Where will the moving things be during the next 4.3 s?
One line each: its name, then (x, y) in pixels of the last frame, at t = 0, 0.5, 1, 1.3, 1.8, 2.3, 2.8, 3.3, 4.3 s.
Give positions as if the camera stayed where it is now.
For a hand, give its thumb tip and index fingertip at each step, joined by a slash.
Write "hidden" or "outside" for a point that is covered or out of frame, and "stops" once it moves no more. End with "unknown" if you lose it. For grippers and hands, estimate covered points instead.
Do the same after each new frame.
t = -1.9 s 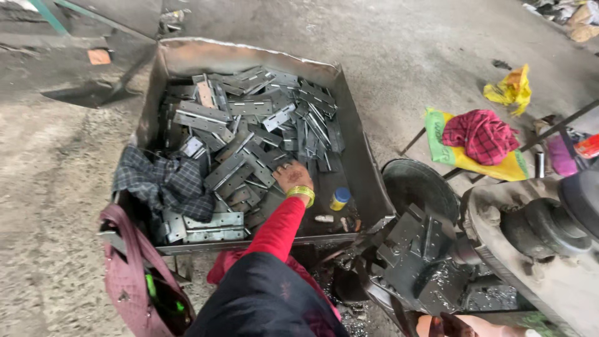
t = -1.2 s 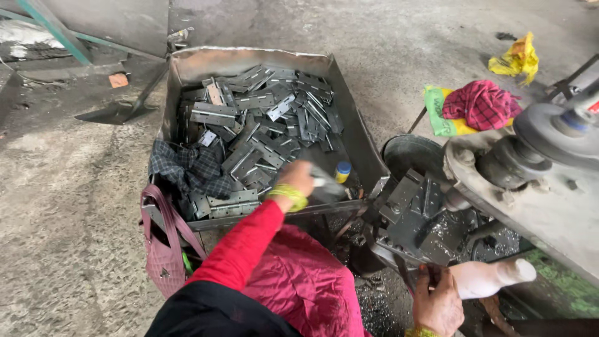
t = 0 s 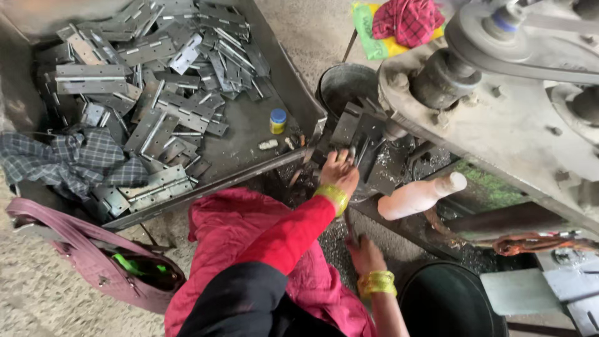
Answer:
steel butt hinge: (361, 148) (365, 144) (361, 134) (356, 115) (357, 170) (354, 168) (353, 162) (356, 151) (366, 134)
metal machine lever: (351, 227) (350, 227) (347, 227) (342, 229) (358, 226) (358, 226) (352, 225) (347, 230) (340, 251)
left hand: (348, 173)/(347, 172) (353, 163)/(352, 154) (351, 153)/(355, 133) (358, 145)/(357, 127) (350, 179)/(356, 173) (347, 192)/(347, 182) (348, 179)/(346, 162) (350, 172)/(345, 162) (360, 150)/(354, 134)
right hand: (346, 240)/(354, 246) (345, 241)/(352, 248) (346, 248)/(355, 254) (341, 244)/(349, 248) (383, 212)/(391, 207) (359, 218)/(373, 210) (350, 234)/(359, 230) (342, 249)/(349, 254) (336, 253)/(340, 255)

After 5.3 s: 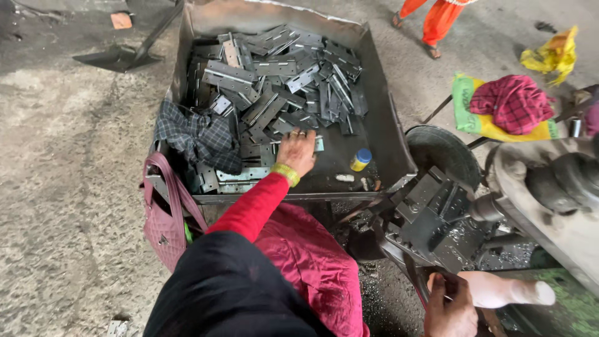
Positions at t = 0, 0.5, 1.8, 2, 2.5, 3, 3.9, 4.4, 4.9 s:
steel butt hinge: (299, 144) (308, 162) (443, 213) (435, 212) (438, 213) (443, 217) (453, 194) (420, 242) (446, 220)
metal machine lever: (414, 276) (414, 276) (387, 288) (378, 286) (387, 283) (387, 290) (385, 286) (403, 289) (417, 279)
left hand: (312, 152)/(308, 136) (311, 166)/(310, 149) (411, 231)/(419, 216) (412, 228)/(417, 212) (417, 237)/(421, 219) (422, 227)/(420, 220) (443, 208)/(445, 188) (391, 252)/(401, 246) (427, 236)/(426, 231)
right hand: (440, 275)/(446, 276) (435, 275)/(443, 277) (385, 293)/(394, 297) (374, 296)/(378, 305) (378, 301)/(383, 306) (375, 302)/(378, 309) (381, 300)/(384, 304) (420, 287)/(435, 283) (412, 281)/(426, 277)

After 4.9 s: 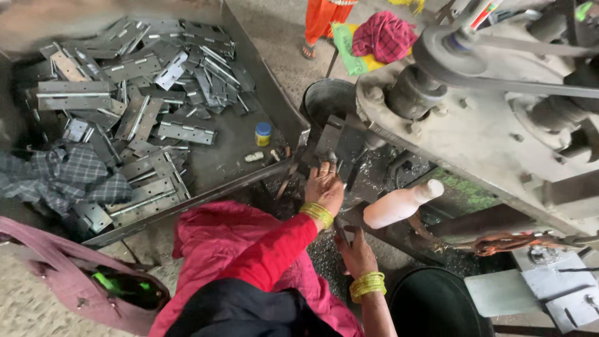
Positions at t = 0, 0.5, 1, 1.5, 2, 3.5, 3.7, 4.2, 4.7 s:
steel butt hinge: (343, 170) (341, 162) (343, 162) (346, 154) (318, 175) hidden hidden hidden hidden
steel butt hinge: (186, 131) (186, 131) (186, 131) (186, 131) (186, 131) (186, 131) (152, 152) (211, 165) (323, 182)
metal machine lever: (341, 231) (324, 243) (328, 247) (333, 246) (340, 262) hidden (339, 237) (343, 237) (330, 241)
left hand: (338, 189)/(336, 185) (336, 186)/(333, 186) (335, 179)/(336, 173) (338, 169)/(334, 157) (326, 189)/(330, 176) (248, 219)/(257, 202) (187, 148)/(183, 142) (216, 153)/(216, 157) (310, 184)/(316, 167)
right hand: (336, 235)/(349, 226) (324, 256)/(329, 259) (325, 261)/(332, 262) (328, 266)/(333, 267) (352, 251)/(344, 254) (270, 264)/(285, 224) (345, 249)/(357, 223) (355, 260)/(363, 245) (331, 258)/(339, 246)

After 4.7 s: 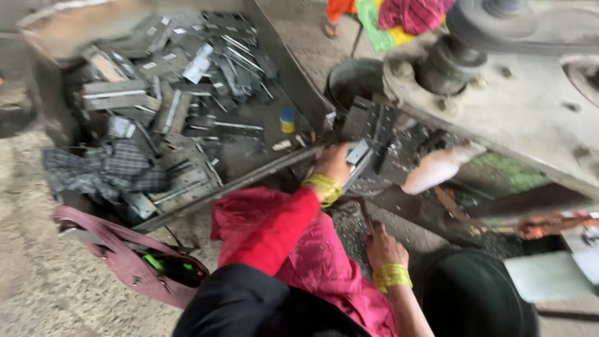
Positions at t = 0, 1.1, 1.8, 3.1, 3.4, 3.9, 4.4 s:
steel butt hinge: (358, 157) (370, 143) (373, 134) (369, 160) (365, 164) (370, 151) (376, 137)
metal machine lever: (367, 220) (355, 227) (358, 229) (375, 238) (369, 223) (362, 233) (366, 228)
left hand: (345, 162)/(351, 144) (366, 163)/(364, 150) (367, 161)/(368, 149) (380, 171)/(381, 163) (359, 184)/(358, 179) (361, 170)/(362, 160) (368, 164)/(366, 162)
right hand: (369, 236)/(377, 225) (353, 241)/(361, 246) (355, 243)/(361, 250) (389, 216)/(395, 216) (377, 217)/(385, 214) (364, 248)/(371, 249) (362, 247)/(369, 252)

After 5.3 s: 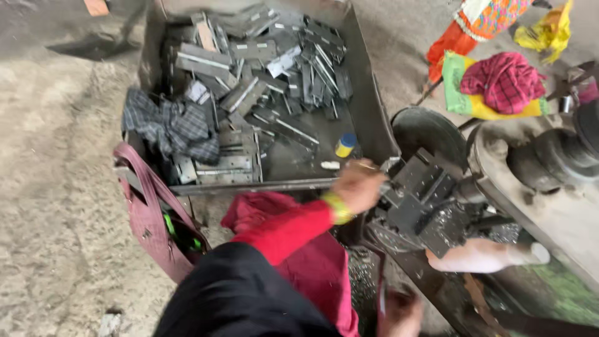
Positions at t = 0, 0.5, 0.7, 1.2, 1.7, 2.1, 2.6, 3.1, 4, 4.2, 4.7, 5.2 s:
steel butt hinge: (296, 131) (292, 153) (296, 154) (411, 199) (423, 184) (418, 188) (418, 182) (428, 177) (400, 211) (403, 197) (402, 186) (402, 187)
metal machine lever: (382, 284) (391, 271) (391, 271) (391, 271) (370, 264) (368, 269) (364, 271) (368, 275) (387, 268) (372, 270) (361, 266) (363, 273)
left hand: (371, 187)/(377, 179) (288, 158)/(286, 147) (287, 157)/(289, 146) (388, 209)/(394, 191) (398, 208)/(397, 203) (398, 206)/(395, 195) (404, 199)/(409, 184) (414, 195)/(418, 180) (385, 231)/(386, 221) (394, 219)/(394, 216) (394, 207)/(391, 204) (397, 210)/(398, 203)
right hand: (395, 288)/(401, 286) (413, 279)/(420, 276) (413, 268)/(419, 268) (402, 257)/(411, 254) (358, 279)/(363, 285) (363, 279)/(367, 288) (360, 288)/(366, 293) (360, 288)/(364, 294) (387, 267)/(401, 268) (366, 280)/(373, 281) (361, 280)/(360, 281) (356, 288)/(360, 287)

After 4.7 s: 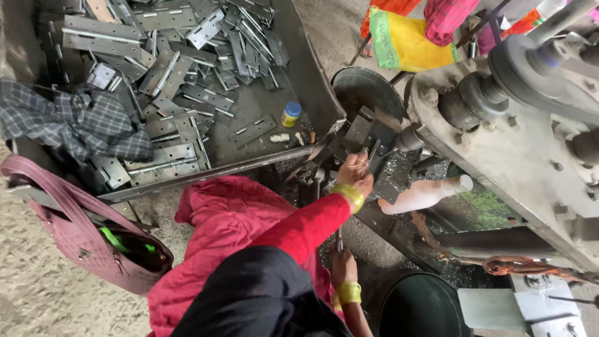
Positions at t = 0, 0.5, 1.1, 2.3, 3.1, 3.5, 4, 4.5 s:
steel butt hinge: (253, 130) (253, 130) (253, 130) (251, 130) (326, 212) (368, 205) (376, 163) (377, 165)
metal machine lever: (339, 236) (341, 241) (334, 247) (355, 239) hidden hidden (356, 237) (352, 242)
left hand: (364, 175)/(360, 172) (367, 177)/(367, 170) (366, 146)/(365, 142) (261, 132)/(259, 126) (326, 204)/(322, 197) (361, 206)/(351, 197) (367, 183)/(367, 171) (365, 184)/(362, 180)
right hand: (340, 248)/(339, 249) (336, 256)/(339, 254) (337, 256)/(338, 254) (372, 236)/(378, 236) (334, 219)/(332, 205) (372, 220)/(365, 210) (359, 248)/(373, 231) (348, 253)/(358, 244)

